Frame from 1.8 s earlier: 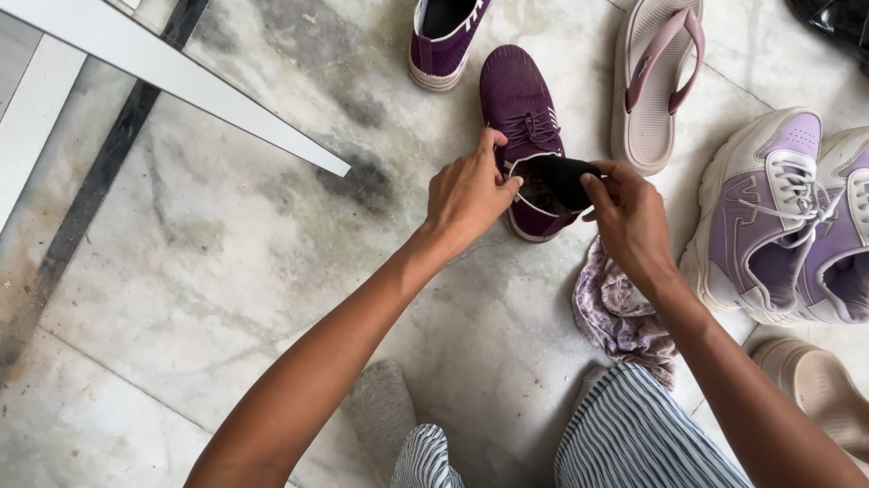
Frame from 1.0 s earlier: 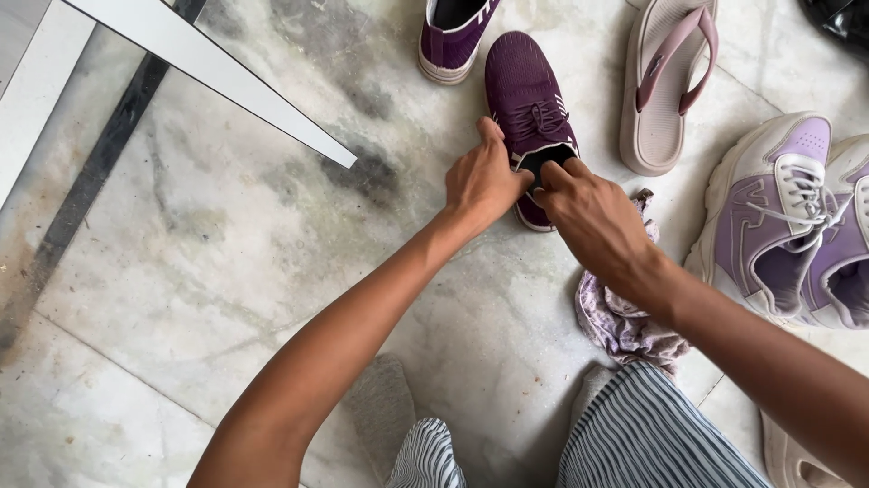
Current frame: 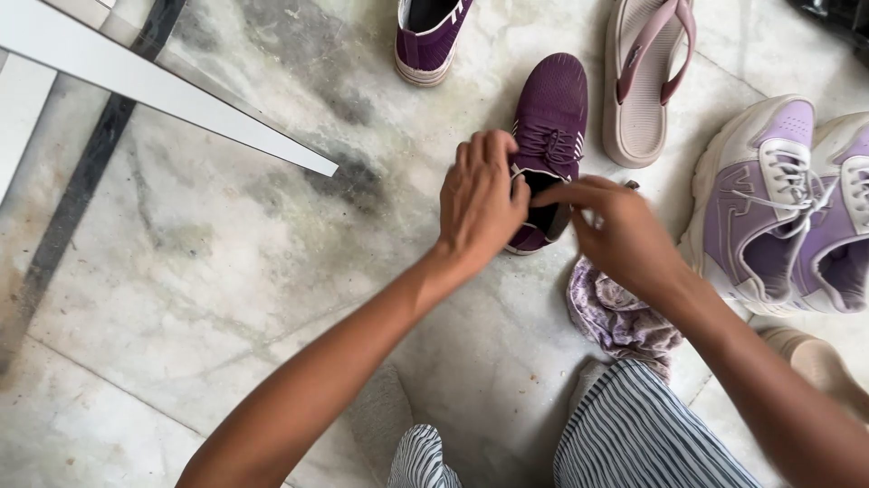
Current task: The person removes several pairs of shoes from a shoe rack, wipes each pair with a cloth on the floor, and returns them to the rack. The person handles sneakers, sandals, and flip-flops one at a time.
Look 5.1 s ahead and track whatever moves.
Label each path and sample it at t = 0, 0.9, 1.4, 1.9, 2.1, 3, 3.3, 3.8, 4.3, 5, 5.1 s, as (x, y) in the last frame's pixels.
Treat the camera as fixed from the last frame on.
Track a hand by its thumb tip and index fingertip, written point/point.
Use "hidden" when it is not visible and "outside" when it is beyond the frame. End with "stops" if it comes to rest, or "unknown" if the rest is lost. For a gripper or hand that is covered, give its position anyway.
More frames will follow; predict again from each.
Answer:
dark purple knit sneaker: (547, 146) (529, 172) (511, 188) (522, 193) (515, 198) (481, 181) (490, 162) (504, 215) (561, 214) (519, 194) (518, 194)
lilac patterned cloth: (618, 314) (601, 230) (604, 111) (514, 196) (643, 116) (474, 143) (598, 219) (533, 219) (626, 146) (655, 222) (616, 261)
pink flip-flop: (644, 75) (644, 75) (659, 68) (673, 70) stops
left hand: (519, 182)/(507, 155) (527, 186)/(508, 195) (474, 190)/(471, 224) (480, 194)/(474, 225) (480, 192)/(471, 221) (491, 219)/(500, 216) (503, 205)/(490, 209) (508, 156)/(484, 170) (553, 196)/(548, 186) (585, 265)/(554, 234) (587, 249)/(554, 225)
right hand: (570, 222)/(542, 202) (581, 241)/(599, 231) (577, 169)/(574, 138) (538, 217)/(538, 186) (626, 148)/(626, 117) (524, 195)/(486, 169) (617, 251)/(590, 222) (534, 259)/(517, 220) (609, 167)/(607, 138) (654, 229)/(637, 208) (618, 260)/(597, 239)

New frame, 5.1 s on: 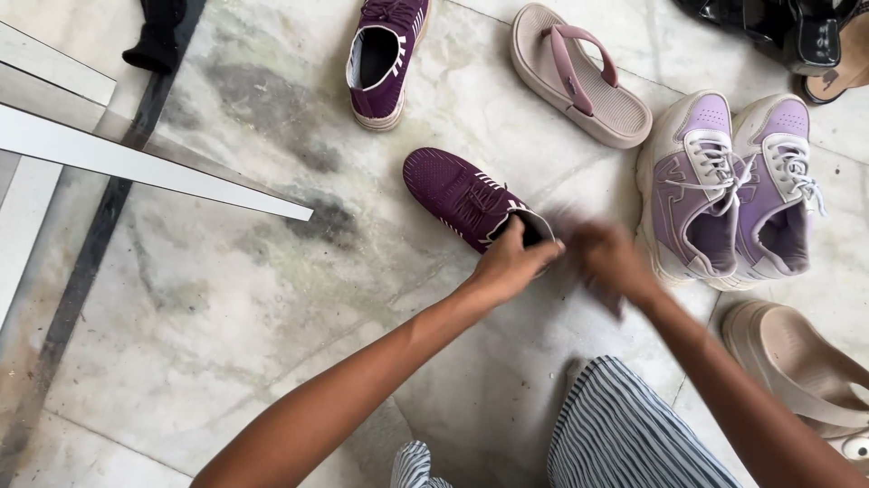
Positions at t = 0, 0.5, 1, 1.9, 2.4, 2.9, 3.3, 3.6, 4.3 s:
dark purple knit sneaker: (475, 203) (460, 208) (460, 204) (473, 185) (492, 102) (542, 153) (568, 170) stops
dark purple knit sneaker: (386, 43) (386, 43) (386, 43) (386, 43) (393, 22) (431, 167) (438, 183) (438, 188) (445, 187)
lilac patterned cloth: (584, 251) (457, 184) (463, 200) (492, 168) (464, 167) (561, 190) (493, 153) (458, 139) (466, 193)
left hand: (552, 243)/(522, 227) (437, 217)/(450, 217) (433, 212)/(449, 218) (451, 191)/(465, 195) (407, 107)/(377, 61) (432, 243)/(422, 248) (396, 190)/(434, 197) (413, 192)/(437, 191) (417, 192)/(440, 203)
right hand: (589, 251)/(567, 234) (486, 209)/(474, 195) (490, 213)/(465, 208) (504, 177)/(493, 165) (468, 203)/(466, 168) (547, 203)/(585, 206) (487, 186)/(486, 164) (459, 170)/(447, 148) (479, 212)/(466, 204)

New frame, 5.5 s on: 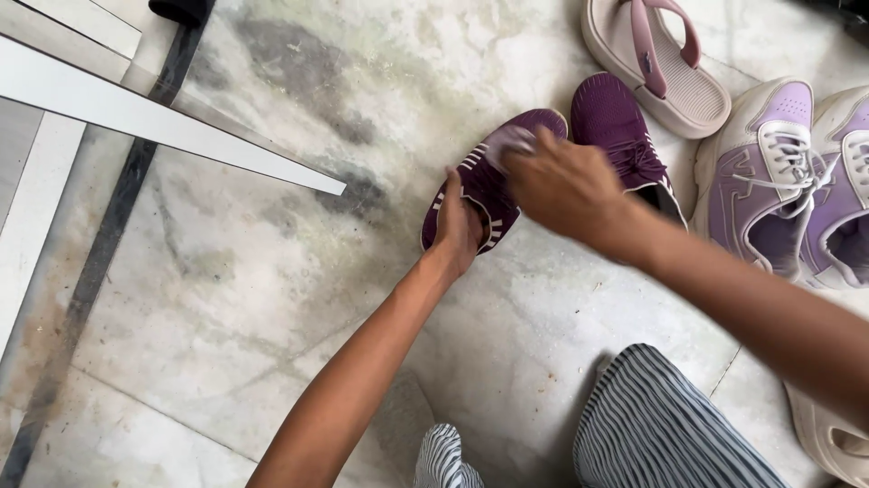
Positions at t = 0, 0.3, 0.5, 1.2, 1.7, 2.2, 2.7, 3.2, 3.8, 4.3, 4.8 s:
dark purple knit sneaker: (626, 155) (626, 155) (626, 155) (626, 155) (626, 155) (626, 155) (626, 155) (626, 155) (550, 171) (600, 55) (533, 167)
dark purple knit sneaker: (489, 184) (497, 173) (483, 192) (471, 193) (474, 179) (464, 162) (461, 140) (448, 136) (471, 152) (489, 1) (458, 132)
lilac patterned cloth: (511, 146) (556, 68) (505, 121) (536, 120) (527, 117) (494, 238) (488, 227) (549, 313) stops
left hand: (452, 167)/(483, 177) (445, 170)/(473, 181) (448, 178)/(473, 188) (499, 214)/(491, 205) (442, 176)/(474, 190) (433, 165)/(467, 181) (418, 144)/(469, 155) (463, 151)/(470, 153) (526, 198)/(491, 192) (482, 78)/(472, 69) (469, 164)/(468, 162)
right hand: (531, 190)/(525, 183) (550, 99)/(547, 82) (518, 136)/(513, 112) (539, 155)/(524, 136) (534, 155)/(520, 132) (503, 264)/(486, 252) (488, 261)/(486, 239) (594, 244)/(627, 224) (510, 264)/(508, 239) (608, 203)/(591, 184) (597, 222)/(582, 201)

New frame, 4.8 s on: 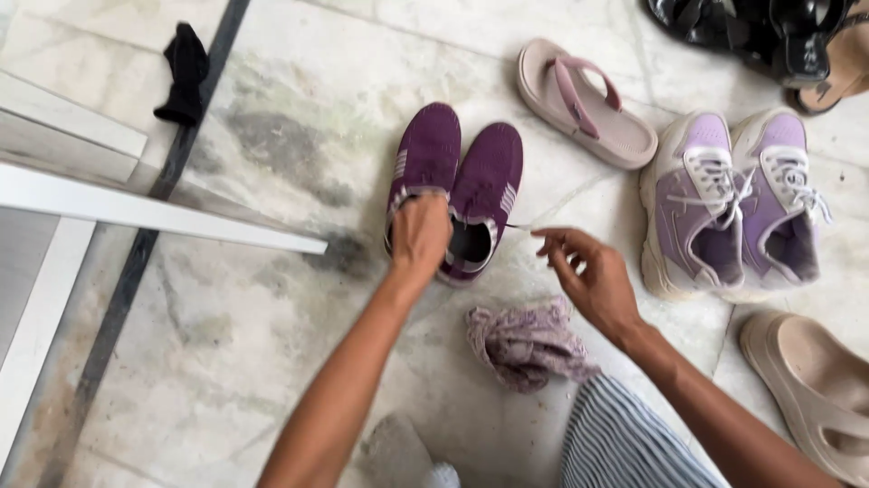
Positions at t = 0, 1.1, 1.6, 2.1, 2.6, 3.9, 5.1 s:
dark purple knit sneaker: (483, 199) (472, 242) outside outside outside hidden hidden
dark purple knit sneaker: (422, 176) (440, 203) (208, 324) outside outside hidden hidden
pink flip-flop: (587, 104) (587, 104) (587, 104) (587, 104) (587, 104) (587, 104) (604, 25)
left hand: (437, 203)/(437, 202) (438, 260)/(438, 251) (234, 370)/(238, 353) outside outside (535, 121)/(566, 62) (574, 59)/outside
right hand: (551, 242)/(536, 224) (509, 249)/(489, 234) (310, 399)/(291, 394) (205, 450)/(209, 413) (234, 338)/(244, 309) (605, 124)/(601, 116) unknown

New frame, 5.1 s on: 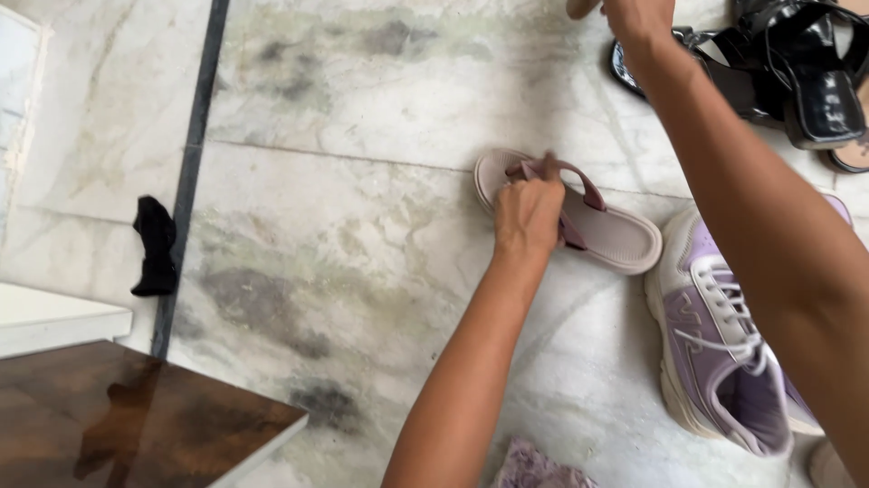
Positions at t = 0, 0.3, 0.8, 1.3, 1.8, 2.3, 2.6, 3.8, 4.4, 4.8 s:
lilac patterned cloth: (540, 469) (540, 469) (540, 469) (540, 474) (569, 410) (551, 250) (594, 334) (513, 223) (523, 224) (530, 233)
pink flip-flop: (570, 211) (554, 252) (444, 402) (434, 404) (407, 416) stops
pink flip-flop: (630, 82) (620, 88) (519, 360) (519, 360) (512, 351) (509, 368) (517, 354) (516, 332) stops
left hand: (551, 225)/(539, 153) (535, 263)/(534, 192) (439, 378)/(454, 314) (492, 391)/(466, 308) (494, 368)/(530, 295) (520, 417)/(504, 298) (521, 421)/(502, 301) (505, 369)/(498, 297) (522, 373)/(526, 352) (527, 371)/(532, 357)

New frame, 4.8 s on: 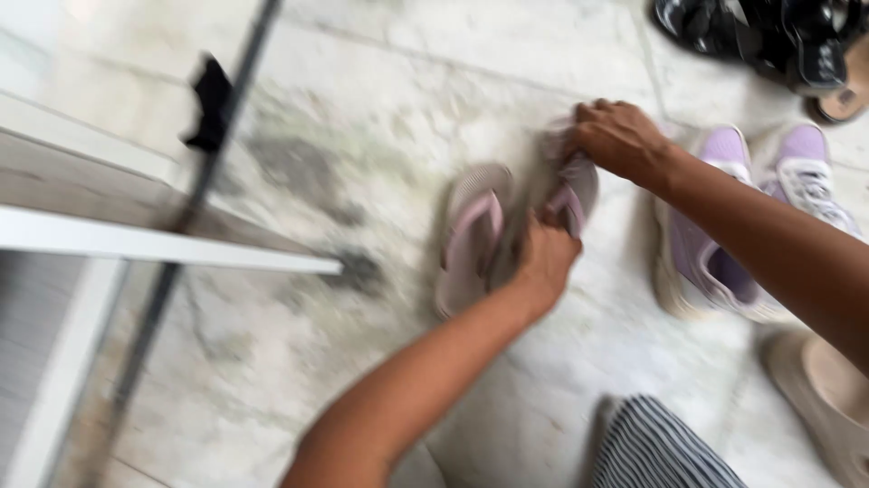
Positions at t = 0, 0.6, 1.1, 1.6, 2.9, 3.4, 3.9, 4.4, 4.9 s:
lilac patterned cloth: (563, 144) (564, 168) (611, 264) (596, 252) (649, 325) (640, 290) (598, 188) (555, 284) (473, 223)
pink flip-flop: (554, 217) (559, 232) (553, 249) (568, 240) (573, 233) (576, 241) (570, 242) (564, 221) (564, 221)
left hand: (555, 255)/(558, 247) (544, 258)/(551, 191) (539, 263)/(546, 169) (517, 234)/(545, 192) (529, 195)/(543, 169) (529, 198)/(550, 167) (529, 200)/(551, 172) (490, 195)/(498, 157) (420, 228)/(457, 167)
right hand: (572, 139)/(555, 151) (566, 172)/(537, 159) (590, 245)/(592, 207) (599, 282)/(588, 251) (651, 334)/(629, 312) (644, 306)/(620, 278) (604, 230)/(590, 193) (566, 315)/(545, 268) (472, 268)/(459, 240)

